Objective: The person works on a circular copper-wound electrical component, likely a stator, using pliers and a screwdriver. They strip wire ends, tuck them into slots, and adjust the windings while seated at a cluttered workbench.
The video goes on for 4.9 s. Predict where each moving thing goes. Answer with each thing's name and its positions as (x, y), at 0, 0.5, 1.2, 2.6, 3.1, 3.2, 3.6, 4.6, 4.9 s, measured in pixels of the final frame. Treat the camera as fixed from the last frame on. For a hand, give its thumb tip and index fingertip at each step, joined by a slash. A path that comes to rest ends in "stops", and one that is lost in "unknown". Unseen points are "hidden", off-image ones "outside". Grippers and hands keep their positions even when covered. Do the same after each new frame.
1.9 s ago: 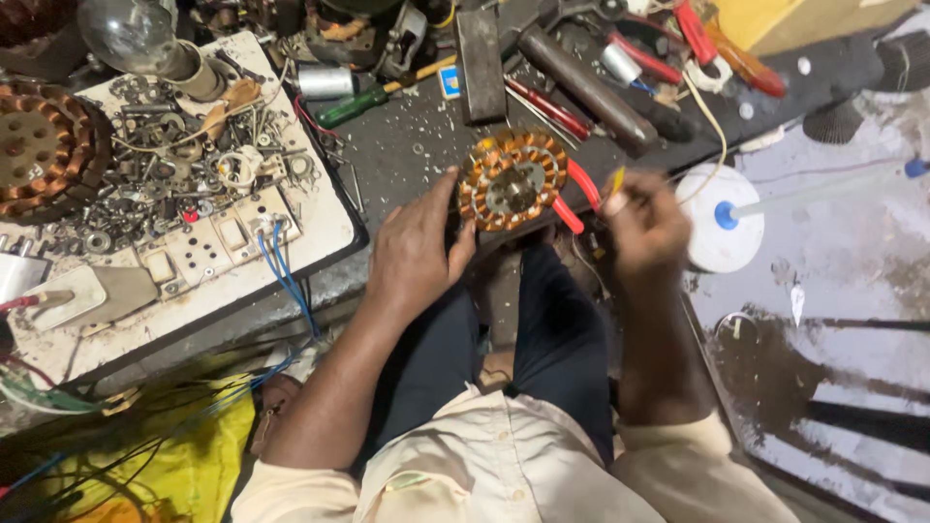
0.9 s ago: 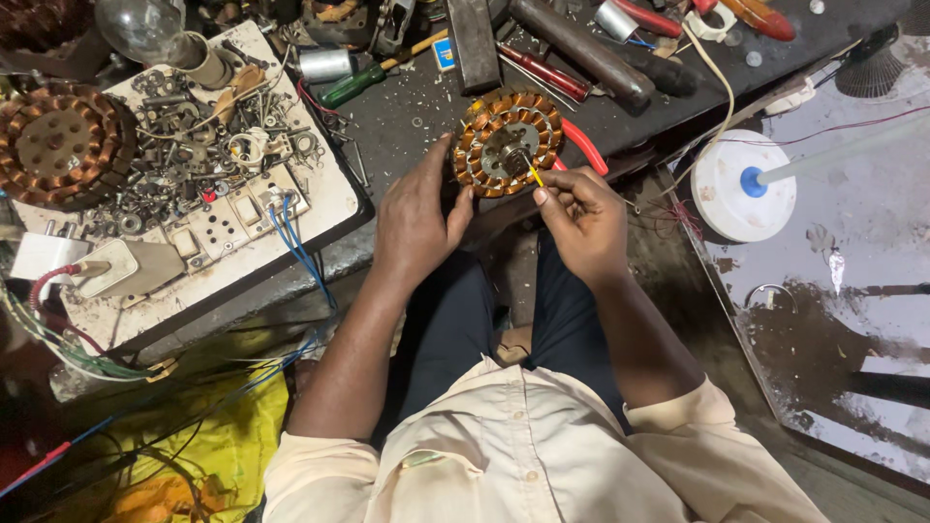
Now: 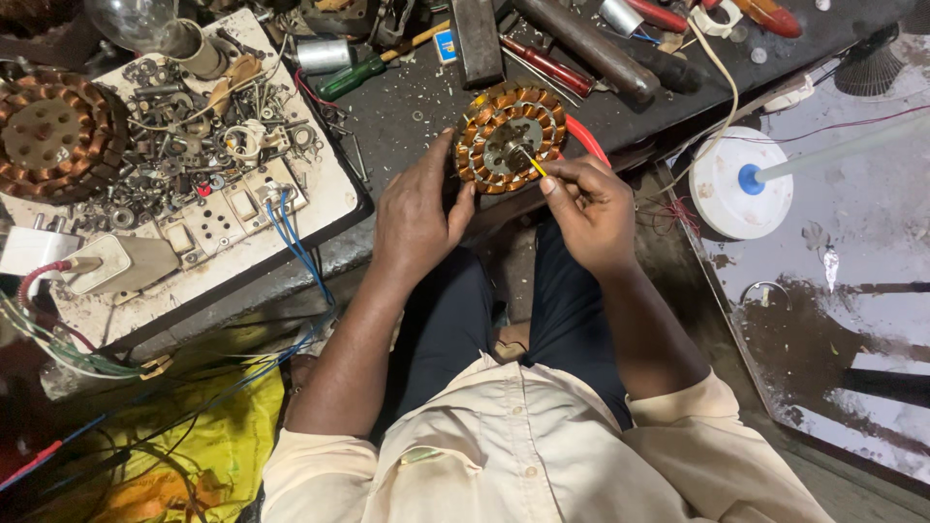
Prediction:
copper-wound stator with metal shaft: (510, 139) (509, 138) (502, 140) (503, 142) (496, 138) (491, 139) (474, 134) (474, 134) (481, 133)
small orange and yellow screwdriver: (541, 170) (565, 178) (642, 159) (626, 170) (654, 192) (627, 202) (522, 183) (500, 169) (535, 181)
left hand: (469, 186)/(442, 127) (468, 186)/(439, 127) (463, 187)/(434, 128) (464, 189)/(440, 142) (455, 188)/(427, 139) stops
right hand: (546, 182)/(543, 166) (575, 190)/(573, 177) (649, 163)/(657, 160) (638, 178)/(631, 171) (655, 202)/(666, 195) (620, 203)/(630, 198) (513, 182)/(528, 180) (498, 176)/(505, 176) (535, 188)/(543, 186)

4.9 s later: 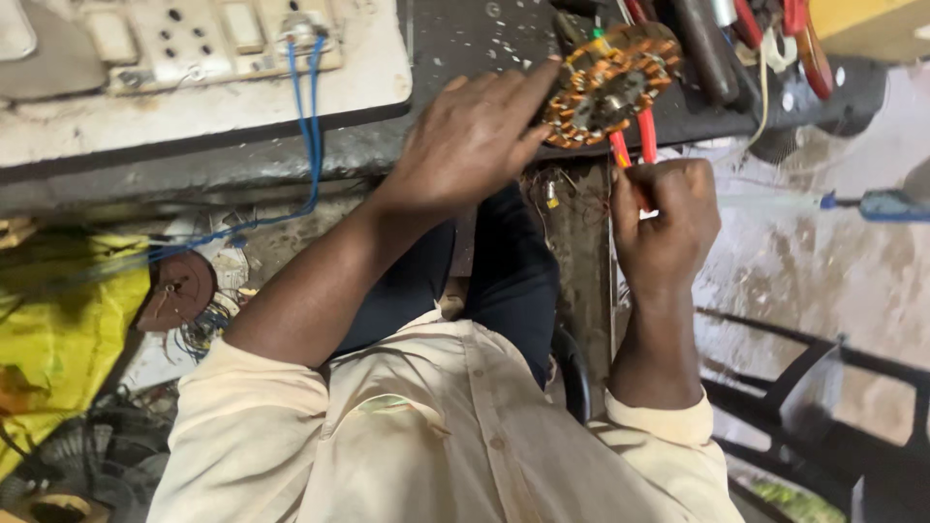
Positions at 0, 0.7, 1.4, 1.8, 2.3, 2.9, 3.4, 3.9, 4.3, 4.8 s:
copper-wound stator with metal shaft: (610, 87) (635, 103) stops
small orange and yellow screwdriver: (625, 166) (678, 164) (671, 178) (622, 182) (642, 177) (626, 166) (626, 180) (630, 168) (605, 195) (609, 193)
left hand: (543, 138)/(548, 55) (565, 142)/(572, 73) (561, 141)/(571, 71) (565, 140)/(577, 67) (563, 139)/(574, 70) (563, 140)/(574, 68) (563, 139)/(569, 70) (563, 138)/(568, 69) (562, 140)/(570, 82) (560, 138)/(566, 84)
right hand: (619, 172)/(634, 176) (664, 154)/(695, 147) (657, 178)/(698, 160) (618, 177)/(653, 159) (630, 176)/(647, 161) (619, 176)/(634, 163) (620, 202)/(629, 187) (628, 189)/(640, 178) (600, 198)/(612, 187) (604, 187)/(616, 179)

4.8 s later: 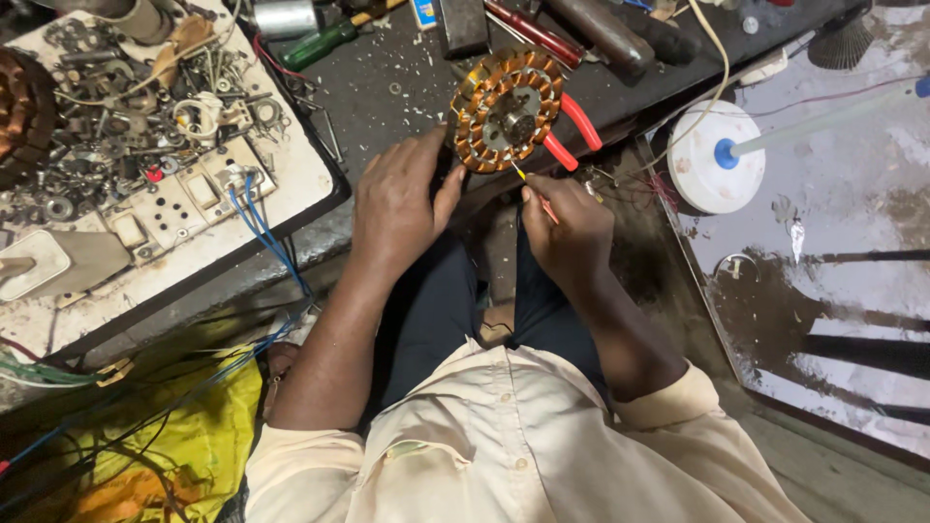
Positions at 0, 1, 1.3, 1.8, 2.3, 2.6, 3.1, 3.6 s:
copper-wound stator with metal shaft: (507, 112) (513, 106) (513, 105) (514, 108) (517, 105) (516, 106) (515, 110) (473, 115)
small orange and yellow screwdriver: (535, 193) (568, 161) (568, 153) (560, 153) (532, 161) (530, 207) (515, 269) (509, 279)
left hand: (459, 169)/(439, 127) (464, 167)/(444, 126) (464, 167)/(444, 124) (466, 169)/(444, 126) (467, 168)/(447, 124) (467, 168)/(447, 127) (482, 139)/(450, 83) (446, 149)/(414, 100)
right hand: (530, 189)/(534, 179) (560, 164)/(568, 149) (560, 155)/(566, 143) (554, 167)/(555, 153) (533, 178)/(532, 169) (530, 224)/(533, 211) (516, 281)/(516, 272) (508, 289)/(510, 278)

